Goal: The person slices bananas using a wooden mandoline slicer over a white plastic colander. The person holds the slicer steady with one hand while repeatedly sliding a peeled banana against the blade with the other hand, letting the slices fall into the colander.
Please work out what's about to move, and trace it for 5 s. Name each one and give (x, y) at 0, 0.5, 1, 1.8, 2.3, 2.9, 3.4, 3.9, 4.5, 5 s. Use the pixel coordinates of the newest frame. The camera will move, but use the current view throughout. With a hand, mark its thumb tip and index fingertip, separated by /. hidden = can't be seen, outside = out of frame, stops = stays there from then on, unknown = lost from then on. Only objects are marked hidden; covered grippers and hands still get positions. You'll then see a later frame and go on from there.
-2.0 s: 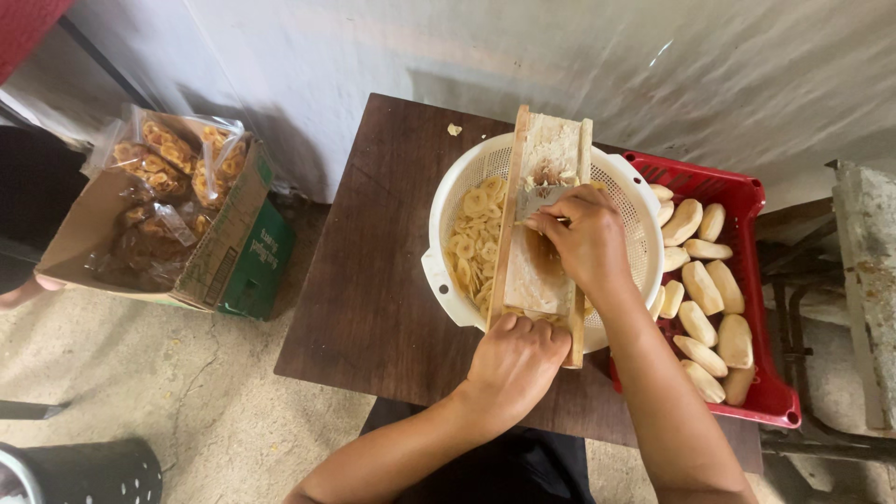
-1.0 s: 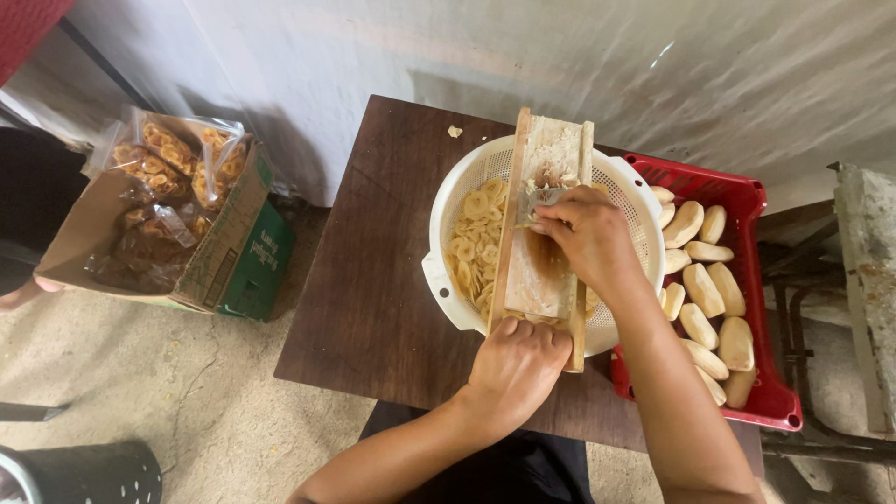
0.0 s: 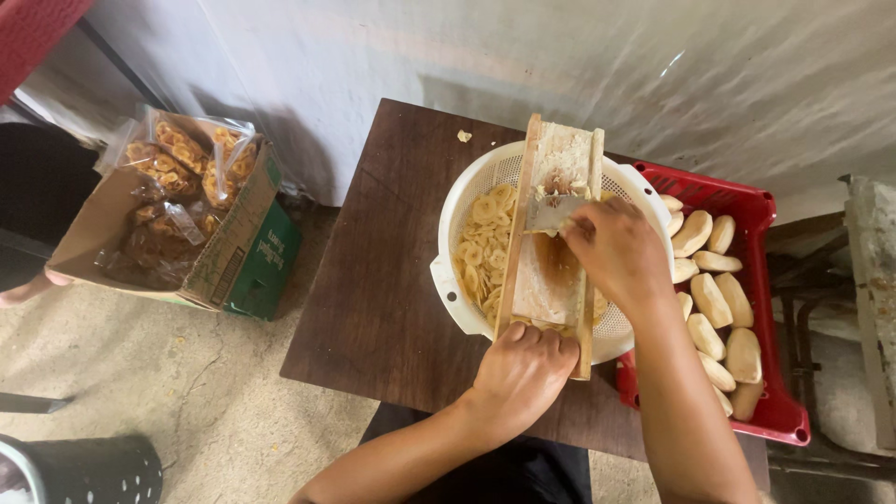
small banana piece: (566, 227) (548, 237) (549, 241) (556, 241) (550, 244) (560, 274) (561, 280) (561, 272) (561, 273) (557, 253)
right hand: (565, 229)/(575, 220) (549, 246)/(551, 231) (550, 256)/(553, 230) (559, 256)/(565, 229) (549, 256)/(558, 232) (566, 275)/(569, 250) (590, 252)/(592, 243) (573, 267)/(570, 253) (640, 255)/(637, 232) (560, 257)/(559, 240)

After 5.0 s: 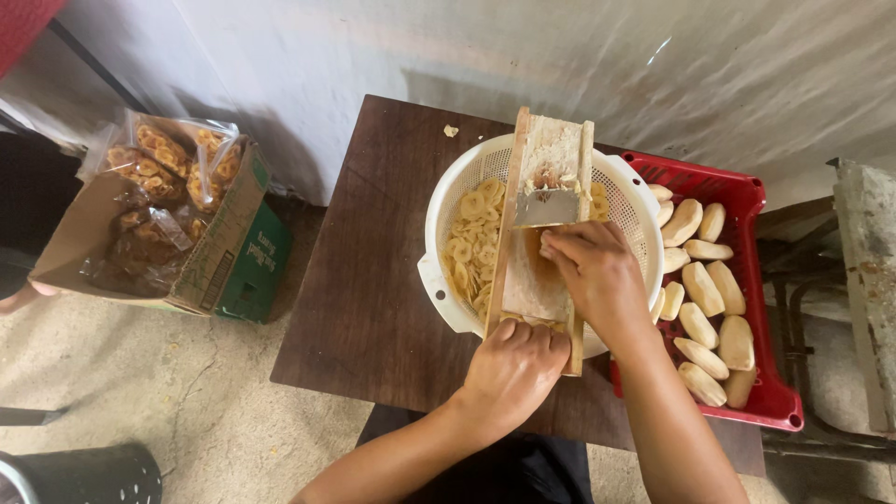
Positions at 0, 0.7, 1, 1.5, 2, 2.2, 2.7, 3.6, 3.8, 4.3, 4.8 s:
small banana piece: (547, 249) (546, 231) (545, 230) (544, 231) (544, 229) (543, 231) (529, 230) stops
right hand: (551, 254)/(549, 236) (556, 236)/(547, 221) (555, 235)/(549, 221) (553, 237)/(544, 221) (552, 233)/(551, 225) (554, 237)/(549, 223) (538, 237)/(535, 226) (526, 236)/(527, 219) (520, 228)/(531, 216) (523, 226)/(534, 216) (524, 228)/(526, 214)

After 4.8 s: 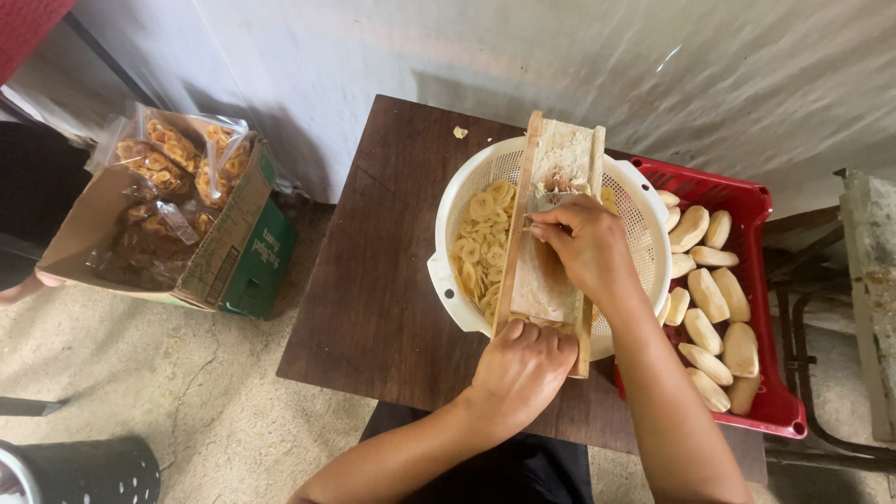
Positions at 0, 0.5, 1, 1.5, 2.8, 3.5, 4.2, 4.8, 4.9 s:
small banana piece: (536, 228) (546, 230) (545, 229) (556, 223) hidden hidden hidden hidden hidden
right hand: (535, 230)/(537, 215) (563, 238)/(556, 216) (553, 237)/(550, 213) (562, 224)/(563, 210) (573, 265)/(565, 234) (577, 258)/(568, 223) (561, 231)/(566, 222) (557, 226)/(560, 217) (558, 226)/(561, 216)

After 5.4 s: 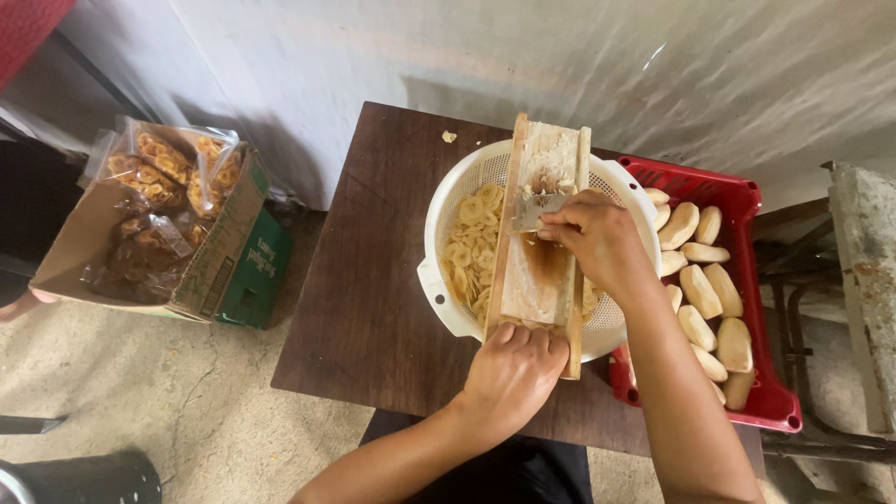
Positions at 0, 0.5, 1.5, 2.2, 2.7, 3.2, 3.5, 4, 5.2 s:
right hand: (545, 231)/(545, 219) (542, 230)/(552, 222) (545, 228)/(548, 217) (540, 229)/(551, 219) (548, 230)/(548, 213) (556, 237)/(559, 228) (564, 247)/(554, 228) (550, 240)/(552, 223) (545, 232)/(553, 223)

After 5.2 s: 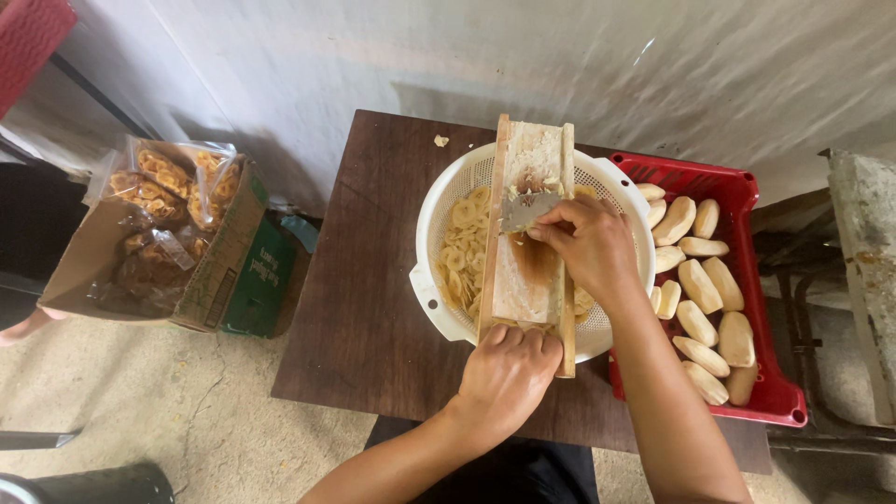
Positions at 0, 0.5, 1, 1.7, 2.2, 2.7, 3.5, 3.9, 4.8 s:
wooden mandoline slicer: (531, 244) (530, 243) (530, 243) (531, 247) (531, 246) (532, 250) (538, 238) (524, 197) (509, 207)
left hand: (542, 358)/(539, 358) (542, 356)/(543, 350) (542, 354)/(541, 353) (543, 356)/(542, 361) (543, 356)/(542, 356) (541, 361)/(543, 356) (560, 378)/(544, 356) (495, 284)/(498, 281) (441, 274)/(442, 281)
right hand: (534, 231)/(542, 222) (534, 231)/(542, 219) (532, 227)/(543, 219) (539, 221)/(543, 212) (532, 226)/(541, 215) (536, 230)/(545, 218) (584, 239)/(585, 221) (554, 206)/(546, 191) (540, 223)/(536, 210)

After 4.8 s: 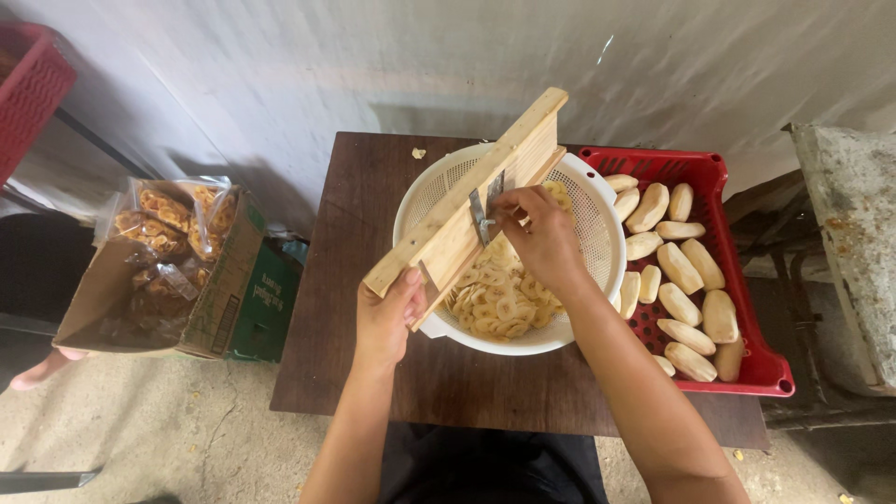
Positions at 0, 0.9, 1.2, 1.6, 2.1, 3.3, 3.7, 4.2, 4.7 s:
wooden mandoline slicer: (470, 207) (485, 244) (491, 225) (479, 192) (503, 245) stops
short peeled banana: (650, 284) (650, 284) (650, 284) (650, 284) (650, 284) (634, 294) (633, 297) stops
left hand: (413, 275)/(415, 282) (484, 331)/(469, 326) (485, 322)/(475, 308) (466, 303)/(469, 284) (514, 351)/(504, 352) (521, 358)/(509, 351) (525, 347)/(509, 350) stops
right hand: (505, 220)/(499, 208) (543, 244)/(550, 236) (518, 273)/(510, 254) (536, 288)/(515, 270) (660, 286)/(655, 269) (628, 306)/(638, 272) (618, 310)/(630, 271) stops

